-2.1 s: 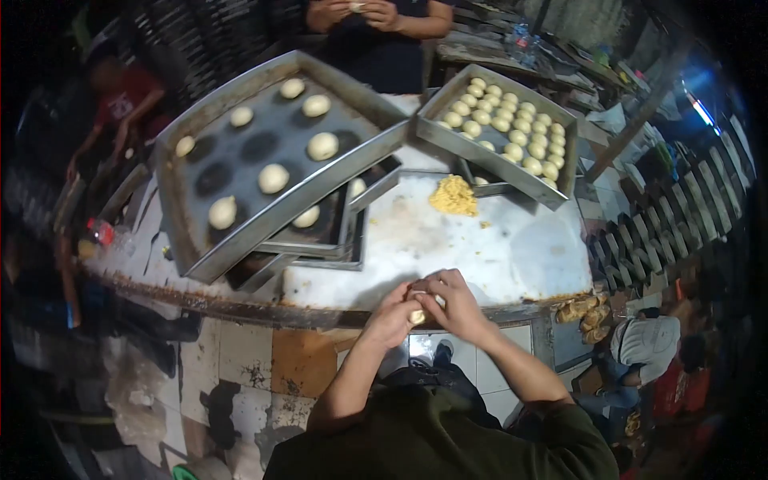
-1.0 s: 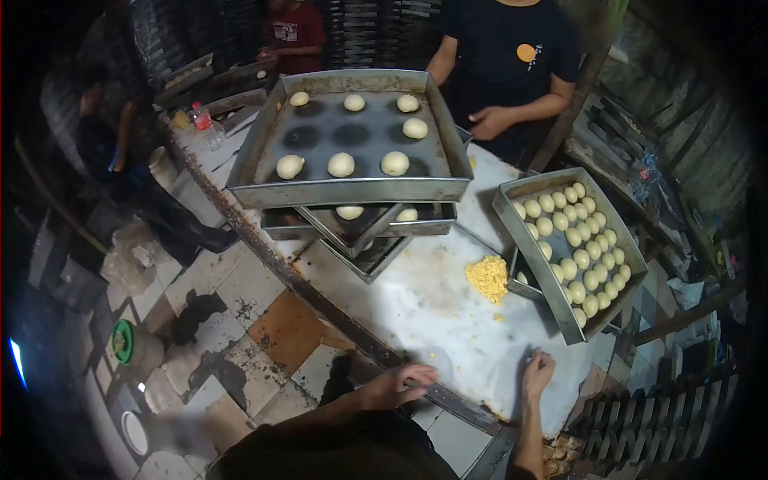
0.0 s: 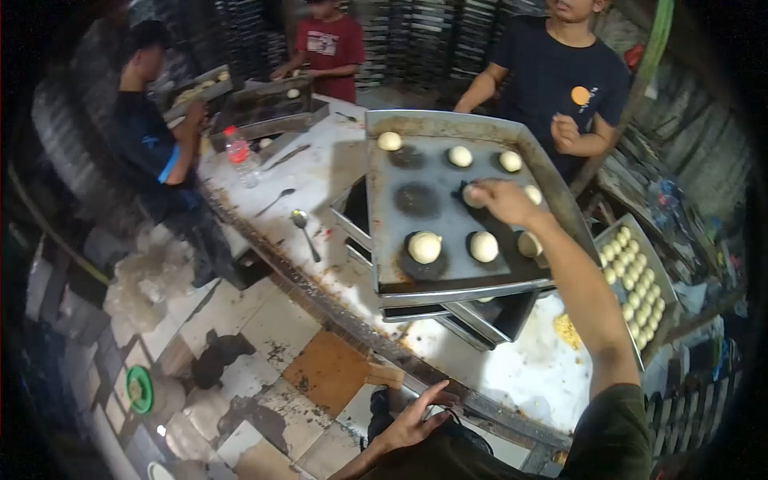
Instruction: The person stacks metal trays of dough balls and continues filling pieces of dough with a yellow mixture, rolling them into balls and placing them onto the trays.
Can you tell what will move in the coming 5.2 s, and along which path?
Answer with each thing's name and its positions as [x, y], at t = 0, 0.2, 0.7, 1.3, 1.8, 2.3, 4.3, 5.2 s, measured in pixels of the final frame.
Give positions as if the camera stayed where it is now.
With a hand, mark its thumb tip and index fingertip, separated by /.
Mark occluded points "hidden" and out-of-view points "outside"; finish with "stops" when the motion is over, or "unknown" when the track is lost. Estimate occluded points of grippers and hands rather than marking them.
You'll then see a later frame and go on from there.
dough ball: hidden hidden hidden [464, 456] [483, 439] [545, 406] [532, 383] [541, 376]
left hand: [446, 410]/[446, 381] [461, 412]/[462, 385] [561, 416]/[562, 393] [480, 463]/[484, 445] [501, 446]/[503, 434] [560, 416]/[563, 392] [539, 375]/[539, 367] [452, 393]/[473, 377]
right hand: [483, 177]/[485, 170] [589, 198]/[588, 192] [637, 327]/[639, 314] outside/[487, 476] [582, 357]/[587, 351] [583, 349]/[584, 340] [546, 408]/[547, 398] [505, 366]/[510, 357]

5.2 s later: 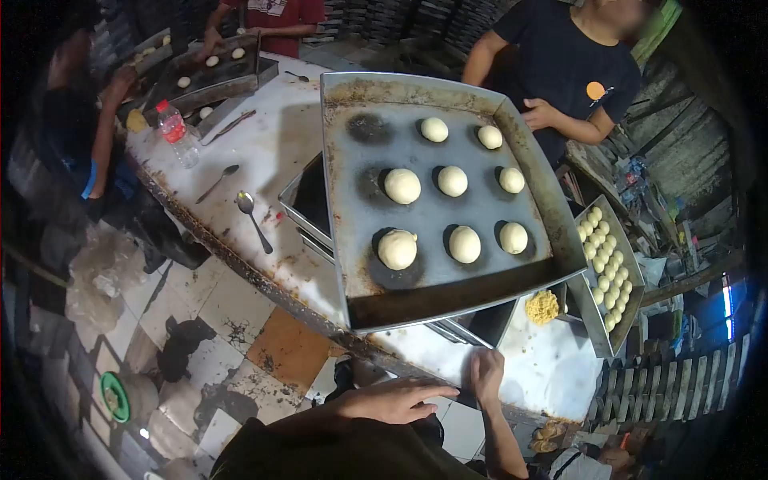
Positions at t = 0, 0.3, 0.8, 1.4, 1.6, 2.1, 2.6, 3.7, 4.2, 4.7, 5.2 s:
dough ball: [518, 371] [524, 371] [359, 119] [376, 122] [376, 122] [376, 122] [376, 122] [376, 122] hidden hidden hidden
dough ball: hidden hidden hidden hidden [604, 335] [604, 335] hidden [526, 408] [490, 400] [492, 359] [518, 363]
left hand: [435, 406]/[455, 387] [399, 396]/[414, 379] [361, 363]/[365, 352] [432, 362]/[445, 347] [410, 346]/[411, 330] [485, 375]/[496, 359] [470, 340]/[480, 326] [541, 426]/[548, 410] [514, 416]/[516, 395] [503, 367]/[513, 346] [529, 378]/[534, 369]
right hand: [480, 357]/[484, 347] [522, 375]/[521, 358] [355, 101]/[363, 89] [663, 366]/[647, 338] [642, 385]/[630, 371] [630, 377]/[622, 372] [605, 318]/[606, 315] [577, 380]/[563, 381] [551, 326]/[553, 317] [528, 312]/[530, 305] [543, 399]/[544, 382]

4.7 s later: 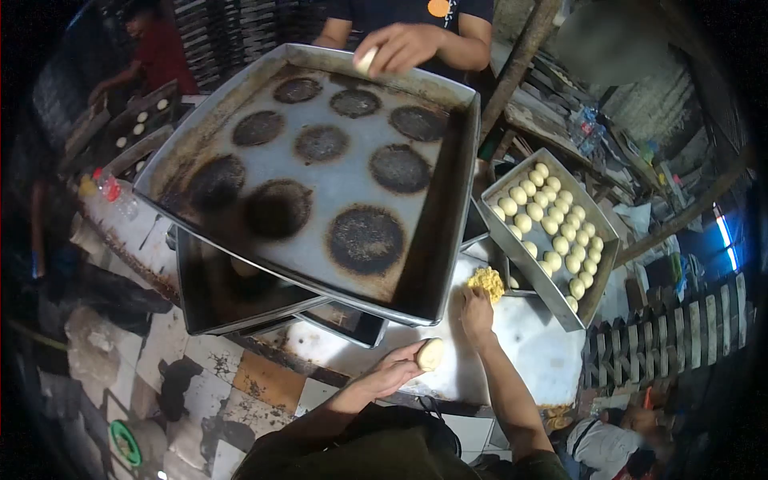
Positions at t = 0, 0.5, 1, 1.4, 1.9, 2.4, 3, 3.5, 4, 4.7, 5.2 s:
dough ball: [430, 354] [463, 354] [515, 358] [526, 349] [550, 329] [598, 279] [363, 225] stops
dough ball: hidden hidden hidden hidden hidden hidden [541, 218] [488, 333] [372, 398] [440, 378] [507, 385]
pinch of yellow filling: hidden hidden hidden hidden hidden hidden hidden hidden [493, 283] [499, 350] hidden
left hand: [420, 365]/[433, 339] [467, 373]/[473, 361] [528, 374]/[529, 363] [514, 384]/[534, 351] [401, 416]/[430, 398] [344, 422]/[362, 408] [348, 406]/[354, 386] [484, 348]/[487, 334] [354, 398]/[367, 392] [425, 392]/[435, 376] [509, 382]/[509, 377]
right hand: [463, 296]/[465, 288] [482, 397]/[481, 377] [537, 413]/[533, 400] [521, 385]/[522, 381] [506, 368]/[508, 369] [576, 310]/[580, 277] [541, 201]/[543, 205] [513, 361]/[513, 354] [468, 285]/[470, 275] [505, 351]/[508, 346] [525, 408]/[521, 398]

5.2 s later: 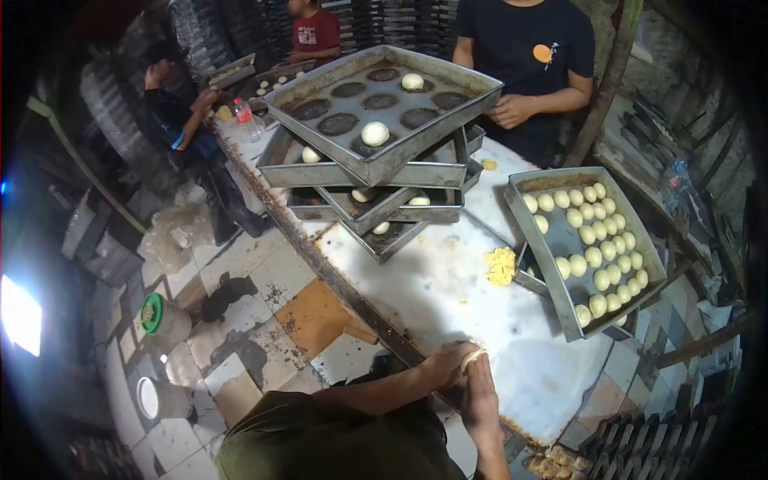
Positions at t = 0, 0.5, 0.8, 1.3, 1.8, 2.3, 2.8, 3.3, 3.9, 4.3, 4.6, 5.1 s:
dough ball: [474, 358] [466, 367] [495, 355] hidden hidden hidden [324, 79] [328, 118] stops
dough ball: hidden hidden hidden hidden hidden hidden hidden hidden [511, 222] [355, 355] [325, 362] [394, 328]
left hand: [474, 349]/[478, 347] [462, 360]/[470, 347] [488, 349]/[496, 339] [448, 340]/[461, 315] [381, 309]/[393, 292] [321, 276]/[341, 272] [318, 279]/[335, 274] [359, 298]/[373, 294] [411, 300]/[431, 292] [348, 352]/[360, 333] [310, 363]/[320, 349] [382, 329]/[390, 313]
right hand: [472, 379]/[470, 360] [484, 365]/[484, 362] [500, 390]/[496, 380] [461, 366]/[463, 363] [490, 349]/[492, 351] [456, 348]/[461, 347] [297, 72]/[315, 76] [552, 158]/[558, 165] [505, 229]/[511, 224] [334, 318]/[335, 311] [452, 265]/[459, 254] [492, 284]/[494, 273]

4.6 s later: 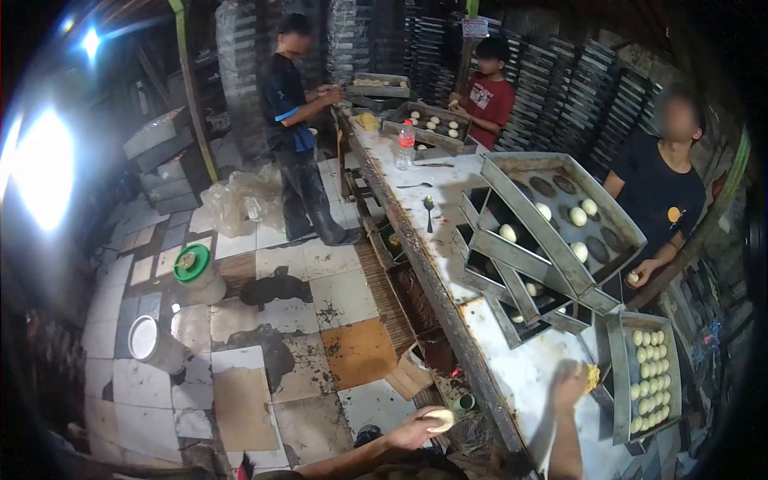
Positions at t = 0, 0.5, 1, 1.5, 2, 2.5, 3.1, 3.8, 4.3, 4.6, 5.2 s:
dough ball: [439, 420] [514, 406] [526, 379] [502, 389] hidden hidden [627, 352] [515, 181] stops
left hand: [439, 420]/[446, 408] [517, 406]/[523, 394] [519, 371]/[530, 373] [508, 385]/[516, 383] [576, 439]/[587, 433] [525, 401]/[536, 391] [490, 358]/[501, 361] [466, 306]/[477, 304] [514, 343]/[527, 341] [525, 370]/[533, 366] [546, 392]/[549, 392]
right hand: [568, 368]/[575, 361] [582, 390]/[586, 381] [546, 370]/[553, 358] [524, 359]/[523, 362] [591, 447]/[587, 448] [588, 438]/[586, 442] [628, 342]/[630, 326] [530, 202]/[524, 195] [571, 205]/[572, 194] [652, 340]/[656, 332] [632, 385]/[639, 381]

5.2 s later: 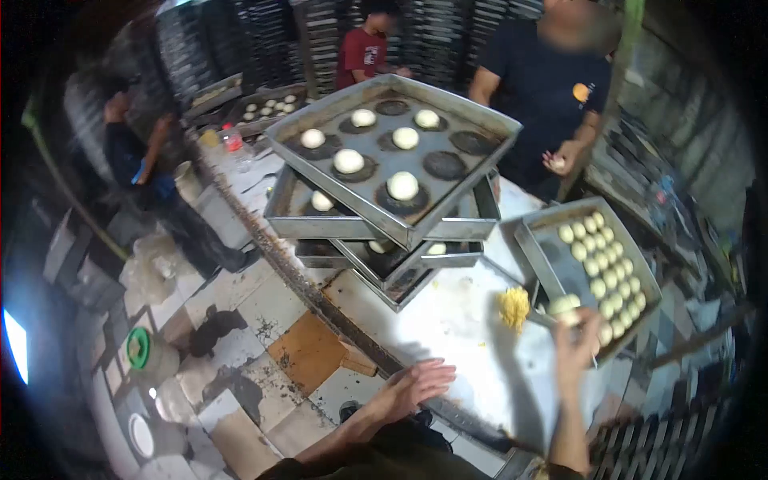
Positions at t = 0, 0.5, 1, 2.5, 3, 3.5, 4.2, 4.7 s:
dough ball: [564, 308] [348, 390] [394, 375] [512, 385] [515, 371] [519, 350] [447, 155] [447, 155]
left hand: [420, 372]/[439, 363] [334, 388]/[348, 376] [391, 383]/[400, 363] [525, 370]/[527, 351] [450, 348]/[460, 333] [355, 327]/[372, 321] [172, 260]/[189, 225] [305, 420]/[496, 311]
right hand: [558, 323]/[565, 314] [445, 317]/[450, 311] [504, 335]/[508, 325] [535, 373]/[534, 372] [513, 361]/[511, 368] [514, 326]/[512, 317] [529, 115]/[543, 136] [579, 302]/[582, 296]

